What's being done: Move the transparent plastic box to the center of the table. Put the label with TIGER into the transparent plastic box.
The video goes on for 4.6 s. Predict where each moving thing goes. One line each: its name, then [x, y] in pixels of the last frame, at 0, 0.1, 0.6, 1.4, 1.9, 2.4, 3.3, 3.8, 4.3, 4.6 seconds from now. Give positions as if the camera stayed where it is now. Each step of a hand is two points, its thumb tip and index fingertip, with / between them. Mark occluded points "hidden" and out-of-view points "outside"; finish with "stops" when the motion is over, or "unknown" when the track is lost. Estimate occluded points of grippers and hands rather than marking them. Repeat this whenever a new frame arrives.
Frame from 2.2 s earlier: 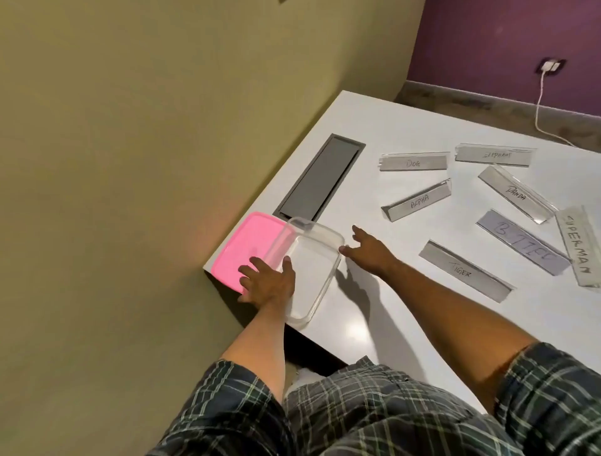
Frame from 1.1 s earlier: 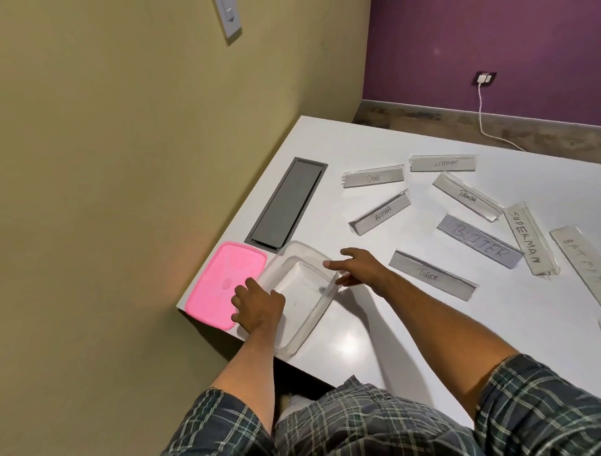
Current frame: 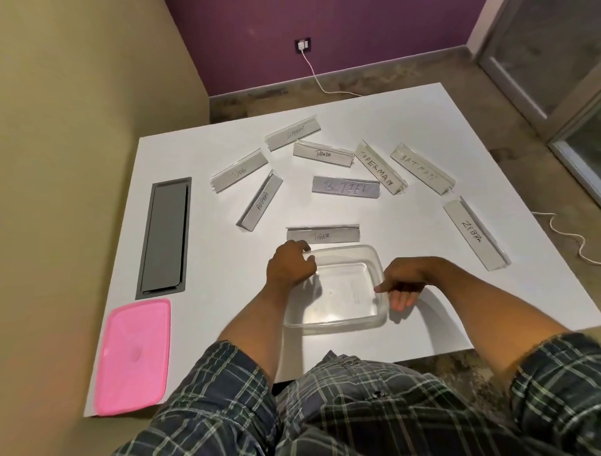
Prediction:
TIGER label: [323, 234] [323, 234] [323, 234] [325, 233] [325, 231] [322, 222] [332, 262] [338, 273] [331, 279] [329, 282]
left hand: [311, 258]/[309, 250] [313, 257]/[312, 251] [299, 236]/[291, 244] [297, 224]/[282, 228] [289, 229]/[289, 225] [280, 228]/[281, 224] [283, 268]/[286, 264] [303, 272]/[298, 270] [296, 279]/[300, 276] [291, 274]/[301, 284]
right hand: [377, 293]/[392, 301] [380, 295]/[396, 301] [374, 238]/[394, 261] [354, 225]/[362, 226] [356, 226]/[357, 216] [350, 236]/[354, 209] [364, 270]/[369, 245] [367, 277]/[365, 255] [360, 272]/[349, 259] [360, 270]/[351, 267]

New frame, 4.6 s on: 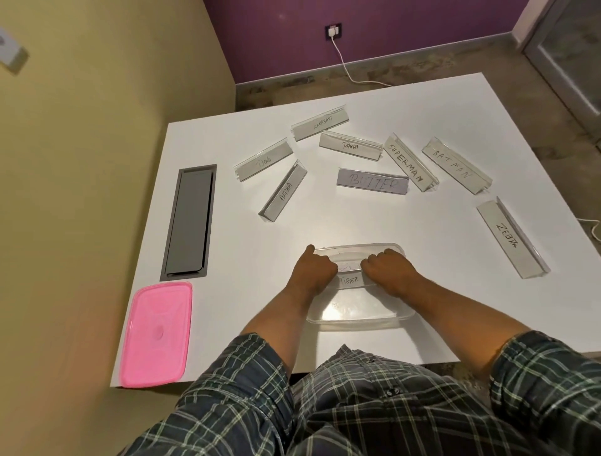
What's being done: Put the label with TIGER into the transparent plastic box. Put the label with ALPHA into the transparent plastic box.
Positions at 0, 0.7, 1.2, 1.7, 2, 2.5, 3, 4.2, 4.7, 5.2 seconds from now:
ALPHA label: [284, 192] [284, 192] [284, 192] [284, 192] [282, 191] [282, 194] [295, 207] [357, 278] [351, 294] [350, 300]
left hand: [312, 268]/[322, 279] [319, 272]/[321, 274] [277, 224]/[278, 224] [267, 222]/[249, 212] [271, 214]/[249, 202] [262, 217]/[258, 211] [257, 220]/[264, 217] [318, 283]/[319, 274] [315, 291]/[317, 284] [314, 292]/[319, 287]
right hand: [383, 268]/[374, 265] [386, 270]/[378, 265] [325, 218]/[326, 219] [304, 189]/[313, 165] [294, 182]/[305, 156] [297, 182]/[297, 161] [322, 201]/[312, 179] [390, 292]/[389, 264] [388, 305]/[371, 279] [383, 292]/[371, 280]

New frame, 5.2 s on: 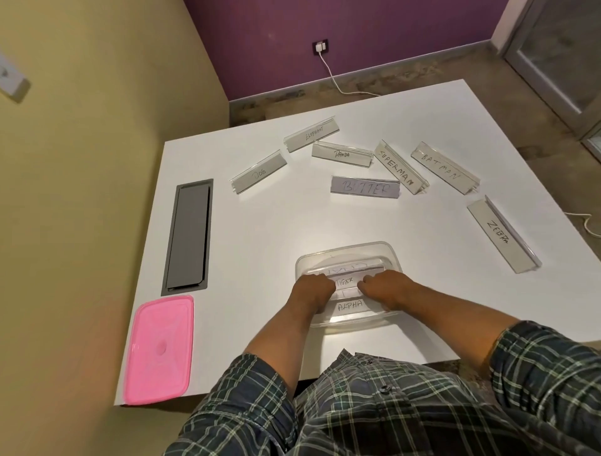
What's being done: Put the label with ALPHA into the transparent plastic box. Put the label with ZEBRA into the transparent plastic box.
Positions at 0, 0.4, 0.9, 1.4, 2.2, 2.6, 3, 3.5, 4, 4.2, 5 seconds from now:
ZEBRA label: [503, 234] [503, 234] [503, 234] [503, 234] [500, 241] [465, 227] [396, 225] [353, 243] [351, 260] [350, 264] [347, 270]
left hand: [314, 298]/[318, 292] [338, 296]/[327, 290] [394, 229]/[388, 235] [468, 220]/[462, 203] [488, 203]/[485, 200] [426, 195]/[431, 194] [361, 218]/[352, 218] [325, 263]/[315, 254] [323, 279]/[308, 265] [324, 282]/[310, 270] [321, 281]/[313, 267]
right hand: [381, 294]/[369, 282] [375, 300]/[369, 285] [454, 229]/[454, 234] [545, 286]/[549, 252] [556, 258]/[546, 258] [534, 233]/[517, 230] [455, 221]/[439, 220] [401, 226]/[389, 231] [398, 242]/[382, 247] [399, 251]/[380, 252] [383, 278]/[373, 256]

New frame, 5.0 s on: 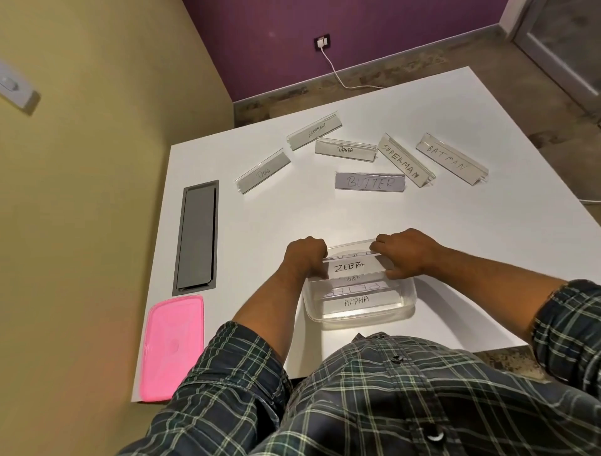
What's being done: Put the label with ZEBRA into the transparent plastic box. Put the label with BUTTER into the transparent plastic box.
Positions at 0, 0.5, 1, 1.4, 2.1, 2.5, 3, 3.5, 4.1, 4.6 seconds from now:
BUTTER label: [370, 181] [370, 181] [370, 181] [370, 181] [370, 181] [370, 181] [370, 181] [370, 181] [370, 181] [368, 193]
left hand: [326, 277]/[319, 263] [324, 279]/[319, 262] [326, 278]/[319, 262] [312, 268]/[315, 264] [314, 264]/[319, 265] [325, 269]/[321, 266] [334, 209]/[336, 208] [342, 186]/[333, 172] [350, 183]/[341, 179] [337, 194]/[329, 192]
right hand: [389, 272]/[378, 251] [391, 275]/[382, 255] [396, 272]/[390, 255] [392, 273]/[390, 260] [387, 258]/[385, 261] [371, 262]/[376, 257] [395, 196]/[397, 185] [395, 196]/[409, 181] [399, 196]/[409, 172] [401, 203]/[400, 181]

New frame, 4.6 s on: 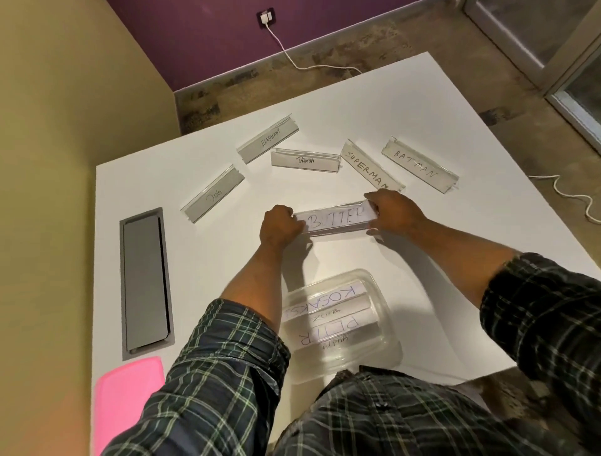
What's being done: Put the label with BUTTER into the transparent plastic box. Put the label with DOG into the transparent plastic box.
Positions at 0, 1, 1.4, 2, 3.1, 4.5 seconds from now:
BUTTER label: [335, 218] [327, 304] [339, 329] [334, 331] [335, 342] hidden
left hand: [301, 225]/[291, 227] [283, 337]/[270, 324] [303, 356]/[297, 336] [296, 347]/[300, 330] [308, 352]/[303, 334] [192, 213]/[169, 210]
right hand: [372, 228]/[369, 201] [367, 308]/[368, 283] [373, 331]/[366, 301] [378, 332]/[361, 309] [355, 336]/[358, 317] [221, 191]/[236, 160]

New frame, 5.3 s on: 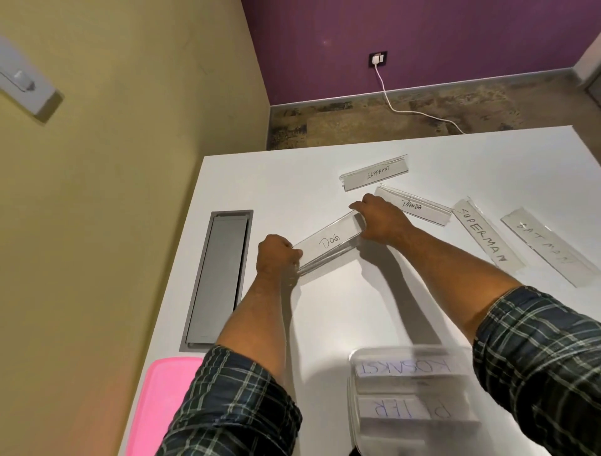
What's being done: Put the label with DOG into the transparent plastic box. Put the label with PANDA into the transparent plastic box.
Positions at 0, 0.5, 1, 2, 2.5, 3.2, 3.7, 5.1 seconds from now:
DOG label: [328, 241] [391, 308] [429, 390] [411, 383] stops
PANDA label: [414, 205] [414, 205] [414, 205] [414, 205] [414, 205] [414, 205] [414, 205] [413, 234]
left hand: [298, 260]/[294, 263] [344, 322]/[329, 312] [387, 408]/[367, 379] [366, 377]/[372, 369] [364, 376]/[370, 367] [393, 337]/[379, 342] [391, 251]/[380, 240] [374, 234]/[374, 235]
right hand: [363, 242]/[356, 211] [442, 320]/[440, 281] [486, 418]/[490, 374] [470, 392]/[449, 367] [465, 376]/[439, 356] [439, 359]/[435, 337] [450, 258]/[462, 227] [446, 245]/[450, 219]

